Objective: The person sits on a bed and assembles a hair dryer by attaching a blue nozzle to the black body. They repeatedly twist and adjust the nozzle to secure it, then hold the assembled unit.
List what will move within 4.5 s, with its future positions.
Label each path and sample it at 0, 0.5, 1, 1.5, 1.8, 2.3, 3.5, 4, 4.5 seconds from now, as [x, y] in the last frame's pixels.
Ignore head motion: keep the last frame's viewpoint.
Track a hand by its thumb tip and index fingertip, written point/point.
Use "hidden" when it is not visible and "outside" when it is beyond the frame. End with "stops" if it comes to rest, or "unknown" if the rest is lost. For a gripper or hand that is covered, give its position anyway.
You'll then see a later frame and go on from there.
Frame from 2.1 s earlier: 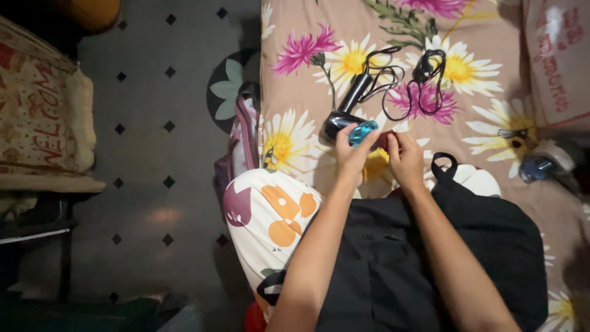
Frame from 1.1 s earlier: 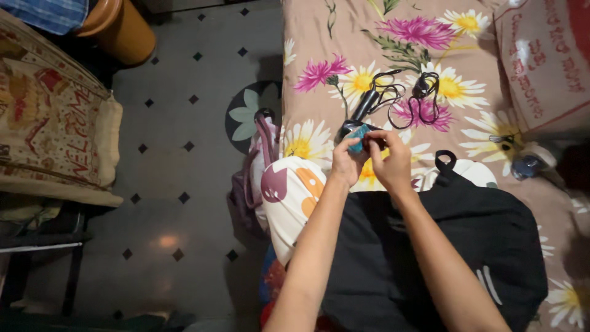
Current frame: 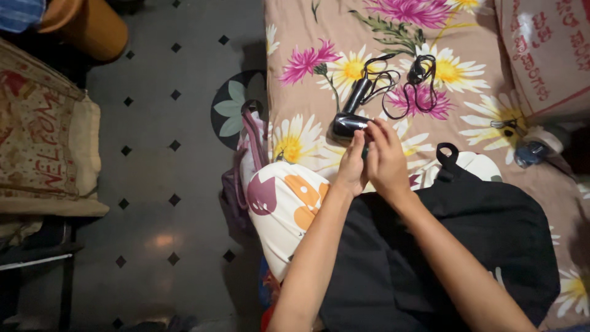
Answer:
translucent blue nozzle: [365, 148] [358, 132] [365, 135] [372, 138] [377, 140] [373, 136] [379, 134] [390, 121] [406, 117]
small dark red cloth: hidden [356, 147] [365, 137] [366, 141] [379, 126] [392, 147] [378, 155] [400, 138] [413, 127]
left hand: [356, 133]/[373, 127] [341, 129]/[365, 120] [350, 132]/[373, 126] [351, 133]/[371, 128] [362, 137]/[374, 129] [383, 149]/[366, 125] [380, 148]/[368, 125] [388, 128]/[380, 116] [377, 143]/[364, 113]
right hand: [370, 146]/[370, 124] [357, 161]/[363, 126] [364, 142]/[363, 125] [364, 151]/[371, 126] [383, 132]/[377, 125] [402, 151]/[395, 137] [386, 151]/[378, 144] [402, 128]/[394, 127] [394, 123]/[398, 126]

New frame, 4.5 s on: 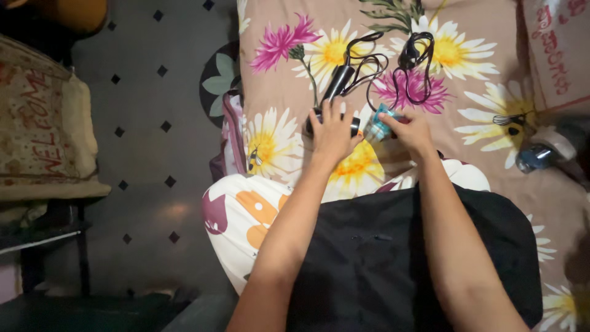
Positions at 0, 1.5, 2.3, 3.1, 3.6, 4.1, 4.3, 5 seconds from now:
black hair dryer: [327, 114] [338, 115] [330, 108] [306, 107] [313, 108] [321, 112] [321, 111] [327, 113]
translucent blue nozzle: [380, 124] [273, 125] stops
small dark red cloth: [400, 124] [386, 121] [377, 135] [342, 138] [348, 129] [360, 139] [360, 138] [355, 106]
left hand: [360, 138]/[348, 105] [378, 141]/[361, 105] [372, 130]/[348, 98] [350, 116]/[320, 103] [355, 120]/[326, 101] [359, 129]/[335, 103] [358, 128]/[335, 103] [370, 138]/[348, 102]
right hand: [380, 118]/[385, 121] [389, 125]/[390, 113] [382, 141]/[381, 135] [346, 138]/[343, 124] [356, 130]/[349, 123] [366, 140]/[372, 134] [363, 141]/[363, 126] [366, 109]/[361, 97]

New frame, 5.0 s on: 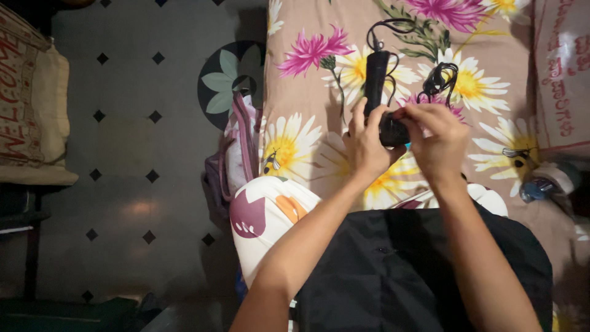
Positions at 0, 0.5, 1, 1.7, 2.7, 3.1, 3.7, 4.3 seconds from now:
small dark red cloth: [400, 113] [409, 110] [404, 110] [424, 96] [422, 103] [417, 109] [409, 118] [411, 118]
right hand: [411, 117]/[409, 105] [416, 113]/[414, 100] [408, 116]/[411, 104] [424, 113]/[416, 104] [433, 106]/[429, 103] [409, 119]/[404, 108] [413, 122]/[415, 117] [415, 122]/[416, 118]

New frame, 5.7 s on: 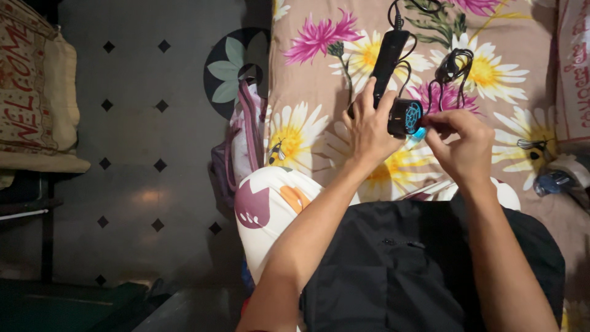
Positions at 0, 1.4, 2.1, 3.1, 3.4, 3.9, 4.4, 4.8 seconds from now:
black hair dryer: [386, 109] [390, 111] [393, 112] [402, 100] [406, 112] [403, 108] [405, 117] [399, 118]
small dark red cloth: [425, 121] [434, 120] [411, 109] [432, 107] [427, 92] hidden hidden hidden
left hand: [403, 131]/[394, 92] [405, 132]/[398, 94] [398, 140]/[407, 103] [418, 126]/[397, 89] [422, 130]/[414, 100] [417, 125]/[411, 96] [402, 109]/[408, 96] [388, 95]/[404, 89]
right hand: [429, 127]/[429, 118] [437, 127]/[444, 120] [424, 117]/[417, 106] [431, 119]/[435, 104] [431, 108]/[432, 92] [429, 110]/[424, 93] [435, 109]/[430, 86] [394, 136]/[399, 99]

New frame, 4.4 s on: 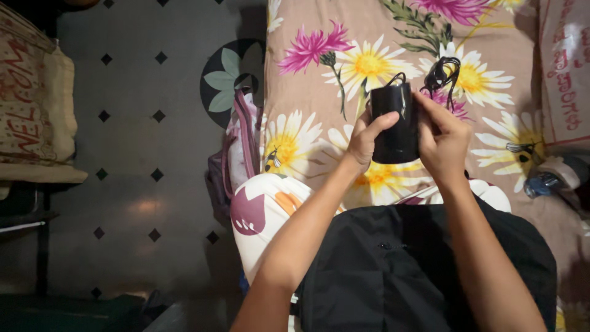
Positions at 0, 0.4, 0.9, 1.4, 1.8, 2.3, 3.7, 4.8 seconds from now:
black hair dryer: [395, 124] [390, 125] [383, 122] [380, 113] [381, 116] [391, 124] [393, 121] [372, 111]
small dark red cloth: hidden hidden hidden hidden hidden hidden [422, 131] [388, 165]
left hand: [391, 116]/[397, 103] [378, 103]/[394, 97] [386, 118]/[384, 100] [369, 99]/[374, 92] [373, 106]/[374, 95] [401, 130]/[398, 103] [410, 148]/[406, 108] [397, 133]/[376, 97]
right hand: [423, 116]/[417, 94] [384, 142]/[387, 107] [372, 132]/[386, 93] [373, 131]/[396, 85] [382, 118]/[407, 80] [422, 160]/[427, 112] [429, 145]/[426, 131] [396, 134]/[420, 124]

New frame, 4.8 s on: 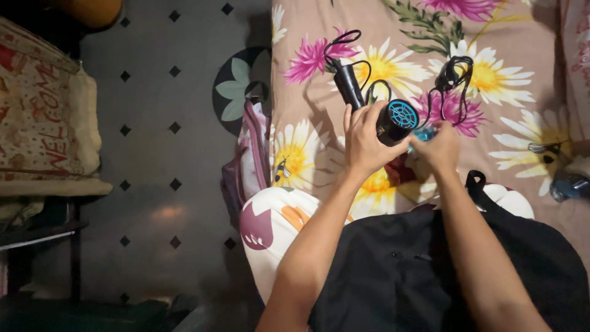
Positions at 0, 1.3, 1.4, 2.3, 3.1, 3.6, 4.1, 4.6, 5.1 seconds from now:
black hair dryer: [381, 116] [375, 129] [375, 130] [369, 128] [371, 129] [369, 129] [372, 127] [370, 124] [380, 126]
translucent blue nozzle: [423, 136] [416, 148] [416, 148] [415, 142] [421, 141] [410, 149] [419, 140] [415, 136] [427, 125]
left hand: [407, 138]/[384, 102] [385, 139]/[399, 123] [385, 139]/[400, 123] [378, 150]/[391, 123] [387, 154]/[399, 123] [379, 143]/[394, 126] [391, 157]/[398, 123] [388, 150]/[397, 118] [401, 154]/[400, 118]
right hand: [410, 136]/[436, 124] [422, 136]/[420, 153] [428, 131]/[418, 148] [407, 157]/[410, 129] [416, 134]/[421, 118] [398, 159]/[407, 130] [408, 153]/[423, 120] [423, 112]/[420, 131] [416, 124]/[428, 118]

